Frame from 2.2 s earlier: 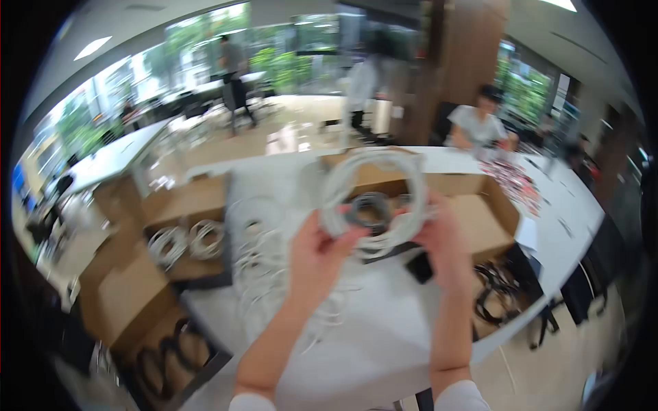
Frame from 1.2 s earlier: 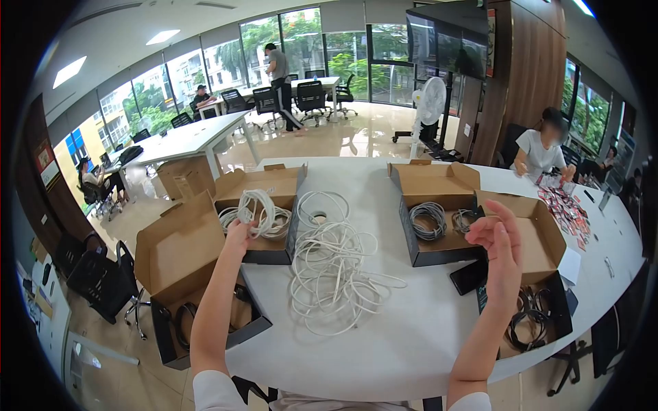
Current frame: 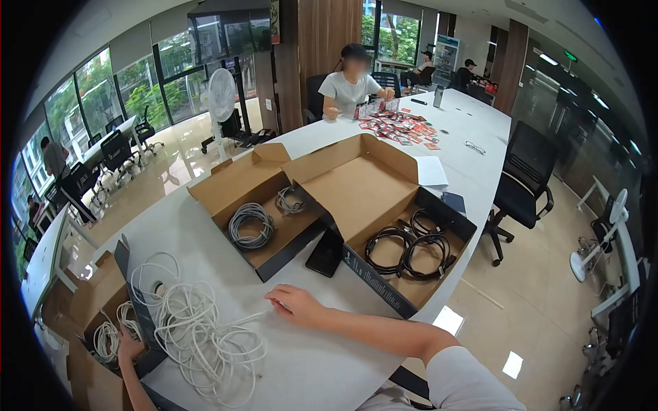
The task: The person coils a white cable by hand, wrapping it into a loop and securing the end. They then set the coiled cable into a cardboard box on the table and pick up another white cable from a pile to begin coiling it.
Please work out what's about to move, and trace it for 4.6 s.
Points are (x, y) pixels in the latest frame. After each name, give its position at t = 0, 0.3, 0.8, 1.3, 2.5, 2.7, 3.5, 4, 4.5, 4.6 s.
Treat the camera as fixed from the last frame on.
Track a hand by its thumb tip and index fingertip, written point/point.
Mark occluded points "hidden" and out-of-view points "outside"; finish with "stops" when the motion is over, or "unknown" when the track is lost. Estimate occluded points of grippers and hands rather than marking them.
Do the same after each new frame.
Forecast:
white network cable: hidden hidden hidden hidden hidden hidden (243, 325) (191, 330) (236, 334) (207, 319)
tangled pile of white cables: (200, 334) (200, 334) (200, 334) (200, 334) (200, 334) (200, 334) (212, 338) (216, 342) (227, 334) (239, 345)
left hand: (145, 342)/(117, 318) (142, 338)/(113, 321) (134, 323)/(117, 324) (136, 327)/(117, 322) (245, 346)/(235, 322) (249, 360)/(241, 341) (238, 303)/(243, 298) (177, 292)/(163, 275) (248, 337)/(252, 326) (216, 313)/(219, 304)
right hand: (278, 305)/(270, 299) (279, 305)/(270, 298) (279, 305)/(270, 299) (278, 305)/(269, 298) (273, 322)/(267, 293) stops

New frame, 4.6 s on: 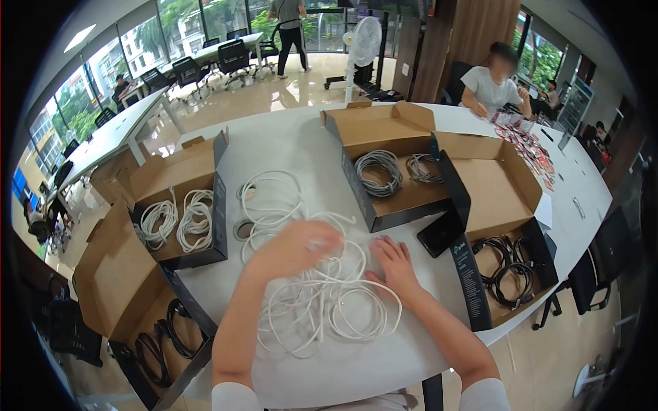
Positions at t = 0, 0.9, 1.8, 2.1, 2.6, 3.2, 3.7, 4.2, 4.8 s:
white network cable: (314, 247) (274, 183) (391, 188) (410, 216) (424, 223) (449, 221) (446, 216) (438, 217) (420, 217)
tangled pile of white cables: (311, 283) (309, 273) (325, 282) (325, 282) (325, 282) (312, 283) (328, 284) stops
left hand: (329, 245)/(336, 236) (265, 180)/(254, 165) (382, 241)/(395, 236) (402, 269)/(419, 264) (408, 321)/(430, 310) (333, 276)/(337, 235) (315, 215)/(306, 194) (292, 195)/(292, 194) (305, 229)/(301, 220)
right hand: (369, 275)/(373, 248) (370, 275)/(375, 254) (397, 259)/(404, 225) (389, 275)/(404, 223) (413, 237)/(400, 235) (433, 235)/(426, 224) (444, 237)/(433, 232) (426, 243)/(416, 241) (413, 249)/(405, 248)

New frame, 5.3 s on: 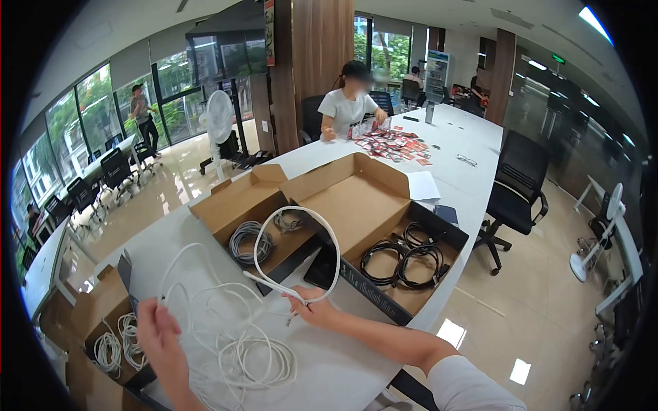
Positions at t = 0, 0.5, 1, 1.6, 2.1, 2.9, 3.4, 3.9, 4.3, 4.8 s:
white network cable: (285, 262) (286, 268) (288, 283) (279, 278) (226, 296) (285, 317) (253, 314) (265, 320) (292, 326) (267, 325)
left hand: (162, 310)/(165, 313) (168, 308)/(161, 301) (272, 319)/(266, 304) (194, 297)/(205, 299) (135, 303)/(147, 299) (201, 313)/(198, 296) (169, 311)/(165, 287) (166, 311)/(175, 295) (220, 329)/(234, 317) (236, 332)/(254, 330)
right hand: (289, 298)/(284, 295) (288, 303)/(282, 301) (283, 326)/(277, 317) (277, 311)/(270, 305) (281, 306)/(279, 300) (284, 301)/(280, 300) (280, 321)/(289, 321) (284, 335)/(269, 327) (285, 348)/(276, 355) (280, 311)/(291, 321)

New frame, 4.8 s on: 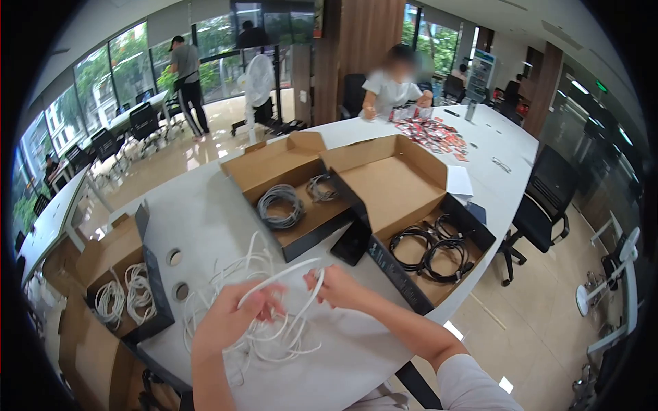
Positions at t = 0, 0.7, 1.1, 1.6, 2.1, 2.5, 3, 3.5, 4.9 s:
white network cable: (293, 293) (286, 328) (286, 306) (344, 306) (314, 356) (323, 347) (337, 347) (345, 339) (392, 328)
left hand: (265, 297)/(281, 296) (249, 331)/(261, 322) (197, 301)/(216, 297) (222, 327)/(239, 314) (278, 352)/(297, 326) (318, 353)/(327, 354) (309, 347)/(304, 361) (287, 323)/(304, 344) (349, 331)/(356, 338)
right hand: (306, 280)/(315, 292) (318, 307)/(317, 299) (331, 274)/(311, 282) (347, 269)/(339, 298) (337, 338)/(336, 329) (351, 338)/(353, 323) (399, 324)/(391, 302) (400, 339)/(386, 333) (465, 312)/(447, 341)

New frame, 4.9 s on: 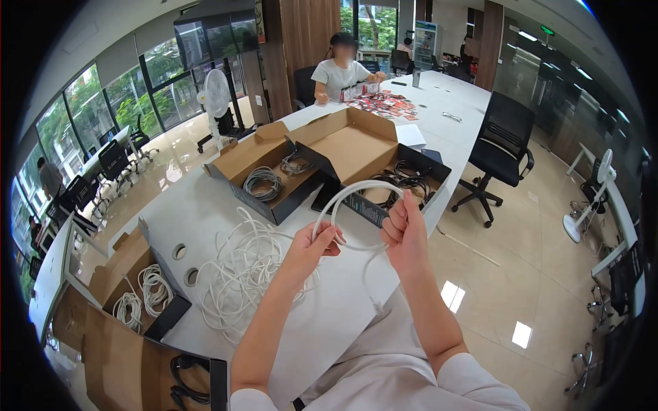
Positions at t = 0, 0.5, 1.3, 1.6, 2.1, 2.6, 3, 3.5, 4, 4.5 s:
white network cable: (362, 216) (371, 208) (334, 248) (332, 253) (335, 255) (341, 258) (320, 264) (303, 246) (285, 232) (298, 236)
left hand: (332, 227)/(340, 236) (363, 252)/(358, 221) (323, 231)/(307, 249) (334, 239)/(313, 251) (340, 250)/(326, 247) (335, 248)/(338, 230) (315, 225)/(319, 213) (281, 211)/(290, 217) (249, 203)/(263, 213) (272, 213)/(281, 219)
right hand: (411, 191)/(407, 217) (421, 206)/(405, 226) (370, 240)/(355, 234) (382, 238)/(344, 256) (371, 233)/(353, 259) (373, 235)/(366, 263) (350, 260)/(334, 277) (369, 237)/(347, 229) (323, 272)/(316, 264) (360, 236)/(345, 225)

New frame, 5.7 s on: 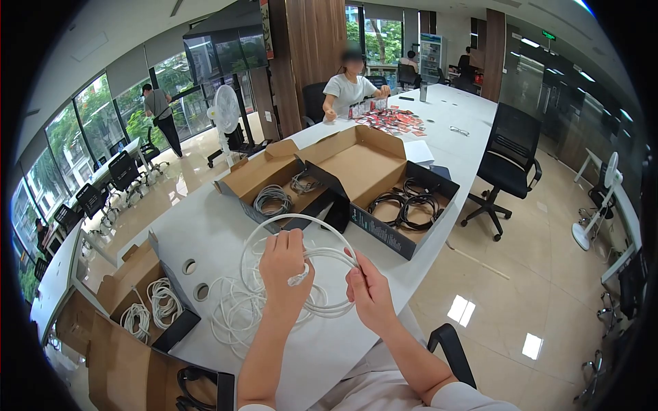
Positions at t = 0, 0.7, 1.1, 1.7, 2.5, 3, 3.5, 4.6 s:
white network cable: (303, 267) (311, 273) (313, 278) (313, 282) (322, 276) (329, 278) (280, 231) (308, 260)
left hand: (299, 257)/(303, 245) (311, 248)/(318, 228) (305, 252)/(308, 231) (307, 251)/(316, 247) (312, 257)/(325, 253) (316, 266)/(333, 249) (239, 227)/(249, 223) (289, 243)/(281, 214)
right hand: (352, 271)/(347, 252) (356, 272)/(348, 255) (346, 283)/(339, 262) (339, 285)/(331, 268) (351, 280)/(346, 284) (358, 283)/(351, 285) (365, 277)/(354, 296) (341, 289)/(346, 278)

